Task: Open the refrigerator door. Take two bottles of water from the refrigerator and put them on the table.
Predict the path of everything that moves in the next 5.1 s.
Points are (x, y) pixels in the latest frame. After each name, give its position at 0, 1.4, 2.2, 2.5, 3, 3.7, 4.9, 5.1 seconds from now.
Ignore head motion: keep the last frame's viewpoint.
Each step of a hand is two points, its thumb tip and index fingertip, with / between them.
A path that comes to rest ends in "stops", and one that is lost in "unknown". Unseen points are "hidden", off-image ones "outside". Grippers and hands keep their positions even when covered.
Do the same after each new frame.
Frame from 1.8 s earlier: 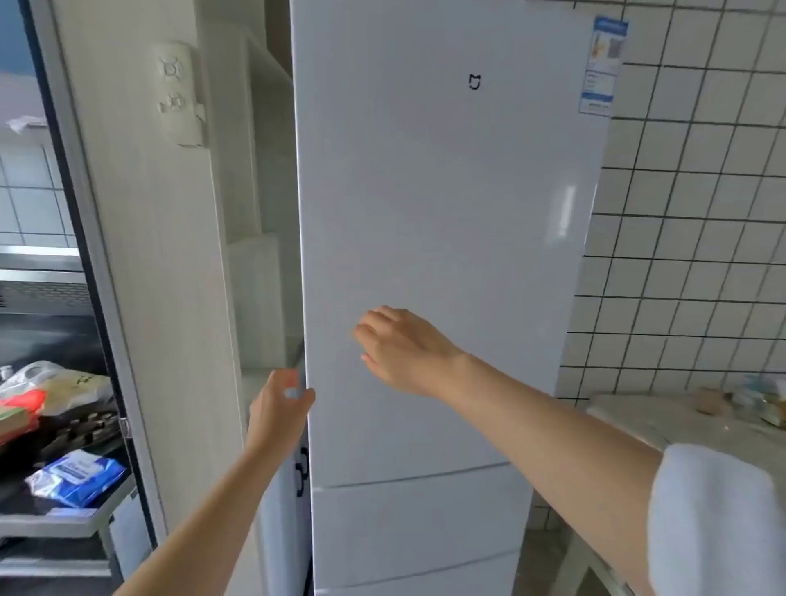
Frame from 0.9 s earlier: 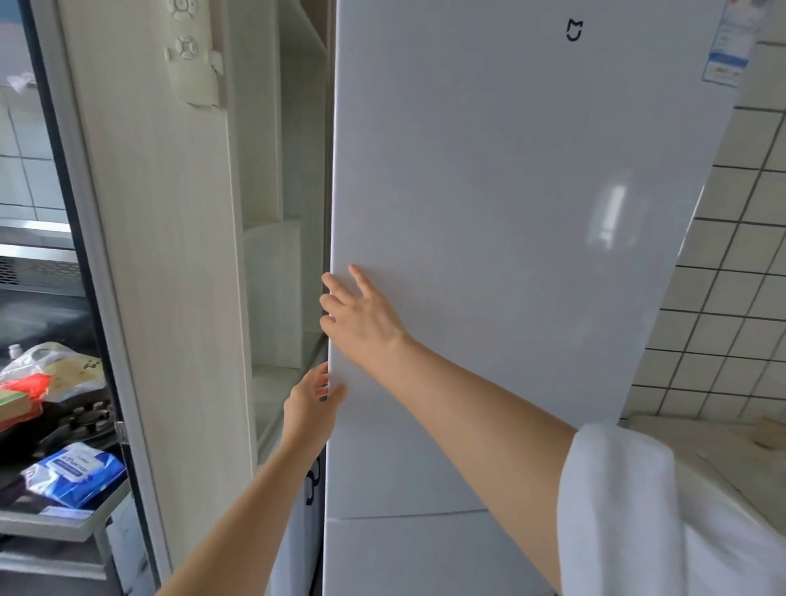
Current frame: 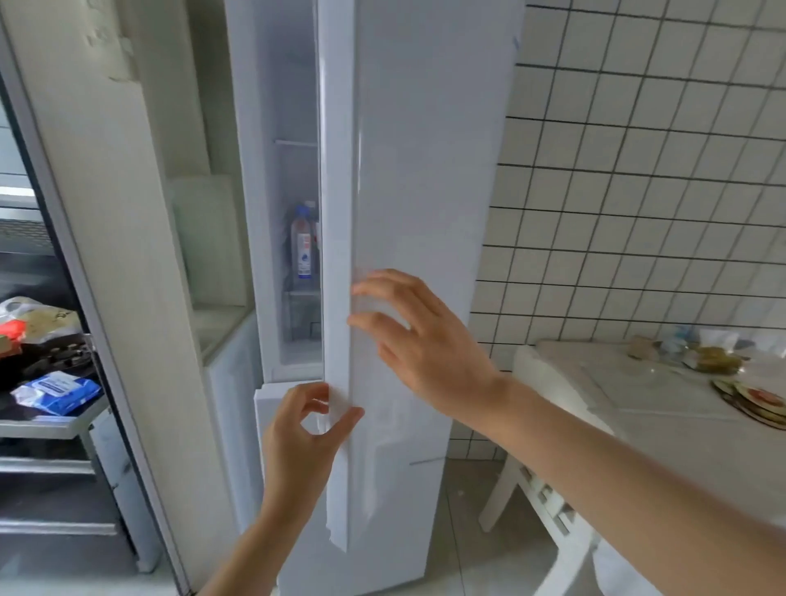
white upper refrigerator door: (411, 234) (540, 254) (555, 275) stops
small blue-capped water bottle with white label: (303, 243) (303, 243) (303, 243) (303, 243) (303, 243) (303, 238) (329, 277) (356, 329)
small clear white-capped water bottle: hidden (338, 251) (338, 251) (338, 251) (338, 251) (337, 241) (368, 296) (391, 351)
left hand: (361, 414)/(337, 396) (724, 411)/(734, 358) (557, 406)/(560, 373) (411, 379)/(414, 356) (310, 299)/(313, 286) (313, 250)/(290, 231) (338, 291)/(326, 273) (359, 347)/(351, 325)
right hand: (374, 323)/(355, 309) (783, 328)/(781, 319) (668, 364)/(655, 326) (484, 336)/(479, 313) (360, 270)/(366, 258) (324, 241)/(348, 220) (345, 288)/(370, 273) (365, 341)/(393, 325)

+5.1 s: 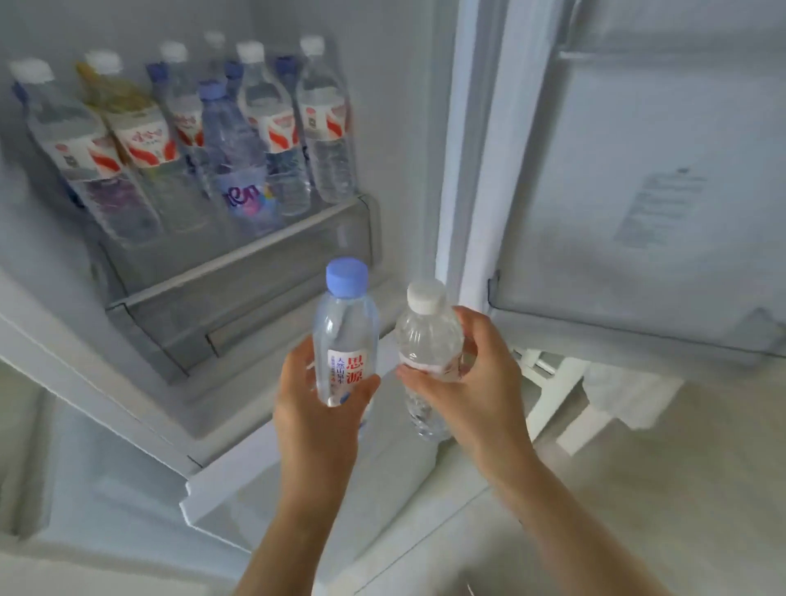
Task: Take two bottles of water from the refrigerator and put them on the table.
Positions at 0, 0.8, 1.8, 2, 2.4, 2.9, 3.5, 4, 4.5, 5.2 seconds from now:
small blue-capped water bottle with white label: (346, 344) outside outside outside outside (744, 286) (631, 246) (599, 241) stops
small clear white-capped water bottle: (430, 354) outside outside outside outside outside (701, 200) (649, 202) stops
left hand: (375, 381)/(335, 343) outside outside outside outside outside/(778, 264) (676, 233)/(653, 225) (636, 225)/(617, 218) stops
right hand: (395, 374)/(435, 318) outside outside outside outside outside (705, 206)/(704, 182) (652, 209)/(651, 186) (647, 216)/(642, 195) (644, 213)/(644, 195)

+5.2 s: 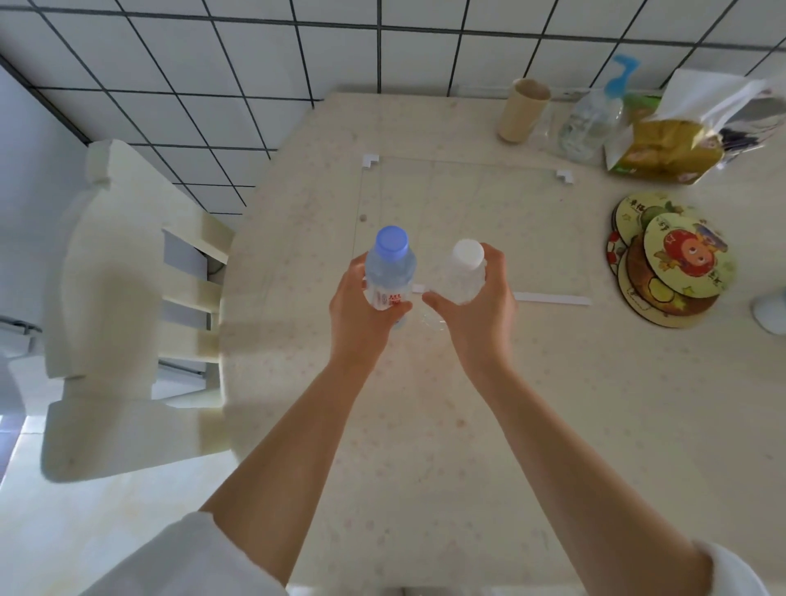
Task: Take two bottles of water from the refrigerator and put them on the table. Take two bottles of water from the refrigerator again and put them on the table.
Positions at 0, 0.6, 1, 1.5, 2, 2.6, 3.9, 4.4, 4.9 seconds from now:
left hand: (408, 305)/(378, 262) (378, 340)/(359, 308) (372, 561)/(373, 533) outside outside outside outside outside outside
right hand: (424, 292)/(469, 251) (462, 333)/(497, 295) (477, 535)/(479, 501) outside outside outside outside outside outside

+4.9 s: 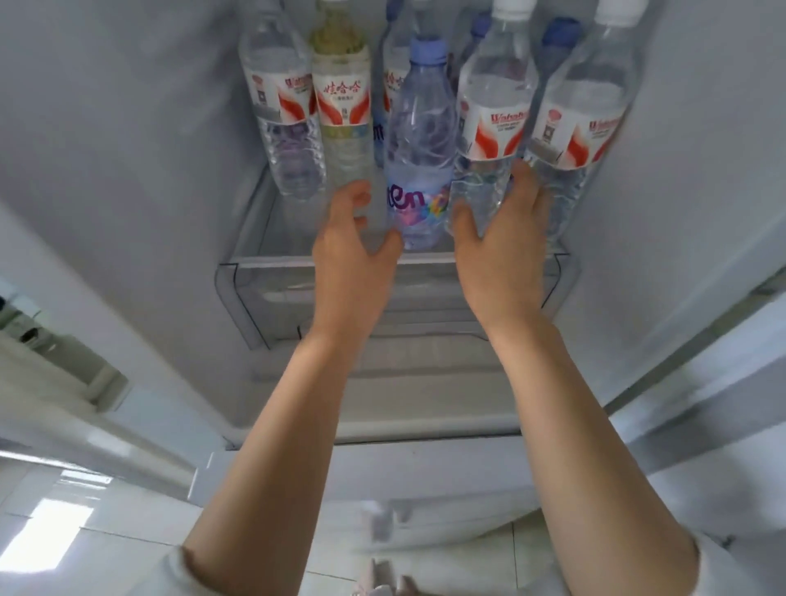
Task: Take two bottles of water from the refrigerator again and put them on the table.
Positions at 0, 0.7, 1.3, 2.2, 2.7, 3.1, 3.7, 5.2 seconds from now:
purple-tinted Ganten water bottle: (421, 150) (425, 151) (399, 156) (489, 459) outside hidden hidden outside
Wahaha water bottle with red and white label: (494, 123) (502, 125) (502, 134) outside hidden hidden hidden outside
left hand: (397, 226)/(369, 183) (439, 197)/(395, 140) (421, 195)/(372, 161) outside/(463, 475) outside unknown
right hand: (460, 197)/(515, 156) (458, 155)/(529, 129) (447, 161)/(517, 131) outside unknown

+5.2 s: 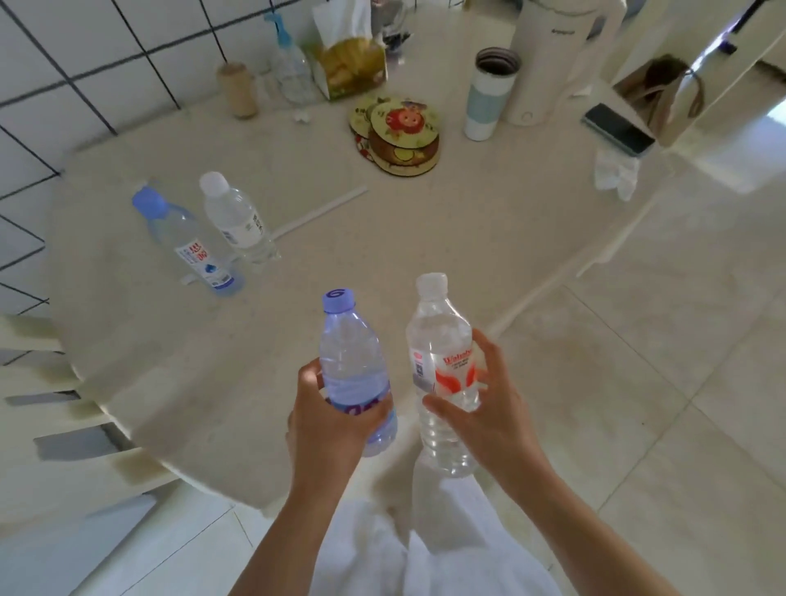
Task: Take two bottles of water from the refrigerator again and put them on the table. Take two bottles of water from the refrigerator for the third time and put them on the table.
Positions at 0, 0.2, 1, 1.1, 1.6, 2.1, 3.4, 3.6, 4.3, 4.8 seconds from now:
purple-tinted Ganten water bottle: (355, 371) (365, 290) (301, 159) (295, 159) (286, 177) (285, 176) (315, 222) (315, 222) hidden hidden
Wahaha water bottle with red and white label: (442, 372) (440, 264) (340, 119) (333, 118) (320, 136) (321, 139) (357, 185) (357, 185) hidden hidden
left hand: (391, 399)/(345, 372) (392, 328)/(360, 331) (332, 199)/(292, 192) (325, 196)/(287, 189) (322, 208)/(275, 200) (321, 206)/(276, 199) (485, 588)/(478, 572) outside outside outside
right hand: (423, 402)/(462, 330) (424, 328)/(444, 255) (338, 187)/(355, 152) (329, 184)/(348, 146) (323, 200)/(342, 158) (323, 204)/(344, 159) (502, 491)/(467, 466) outside outside outside

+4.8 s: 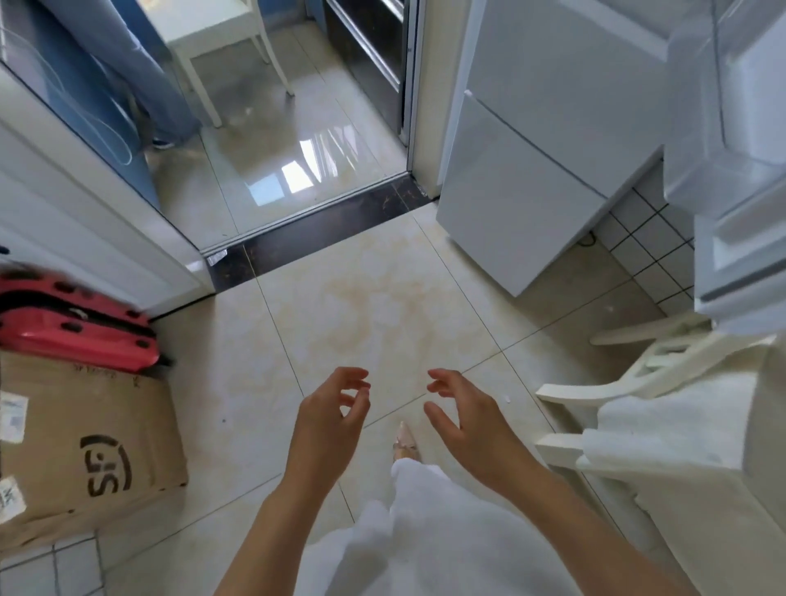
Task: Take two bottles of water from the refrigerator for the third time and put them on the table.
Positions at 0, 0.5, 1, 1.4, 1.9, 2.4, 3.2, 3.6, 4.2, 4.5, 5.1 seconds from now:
left hand: (364, 391)/(368, 376) (393, 206)/(399, 194) (453, 42)/(464, 34) outside outside outside outside outside outside outside outside
right hand: (425, 402)/(427, 370) (455, 199)/(459, 188) (498, 48)/(509, 44) outside outside outside outside outside outside outside outside

